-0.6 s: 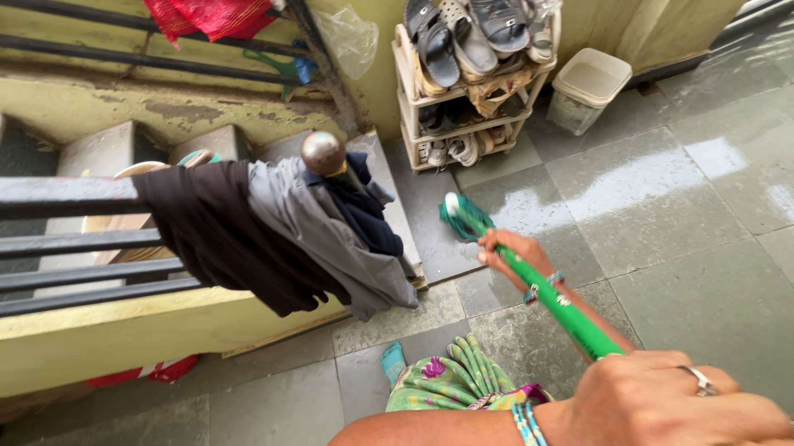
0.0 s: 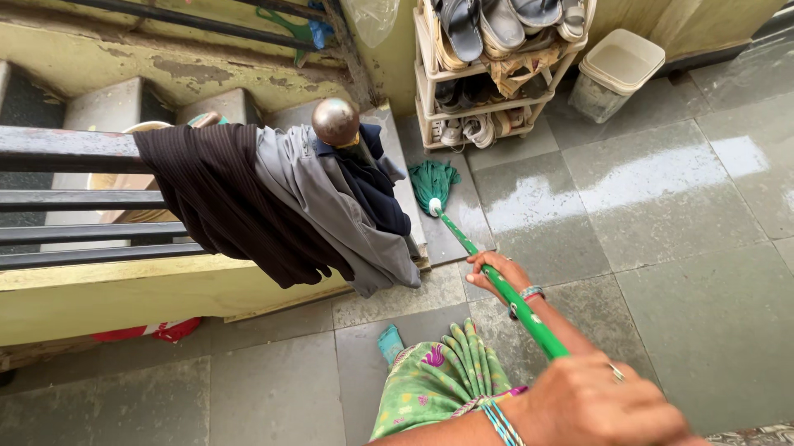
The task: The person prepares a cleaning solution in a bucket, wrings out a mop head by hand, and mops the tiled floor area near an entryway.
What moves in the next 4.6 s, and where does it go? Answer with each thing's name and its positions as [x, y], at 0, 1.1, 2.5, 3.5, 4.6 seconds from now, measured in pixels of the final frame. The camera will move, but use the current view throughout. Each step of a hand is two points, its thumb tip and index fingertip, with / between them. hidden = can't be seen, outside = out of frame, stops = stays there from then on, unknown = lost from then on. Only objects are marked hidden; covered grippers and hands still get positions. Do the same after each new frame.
green string mop: [496, 280] [468, 265] [538, 276] [514, 304] [358, 405]
left hand: [669, 432]/[652, 423] [592, 406]/[573, 403] outside outside outside
right hand: [471, 280]/[479, 272] [455, 267]/[455, 256] [500, 249]/[509, 250] [492, 312]/[506, 312] [372, 371]/[382, 378]

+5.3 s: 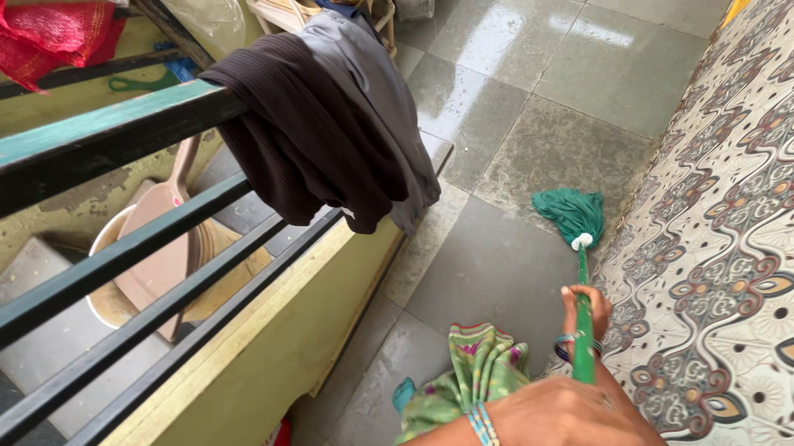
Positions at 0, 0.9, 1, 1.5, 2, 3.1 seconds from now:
green string mop: [583, 301] [367, 348] [350, 357] [403, 303] [527, 230] [353, 390]
left hand: outside/[605, 440] outside outside [482, 443]/[444, 410] [591, 362]/[561, 342] outside/[248, 430]
right hand: [563, 289]/[572, 290] [371, 330]/[372, 322] [358, 350]/[359, 341] [410, 297]/[406, 292] [510, 219]/[503, 209] [410, 370]/[414, 359]

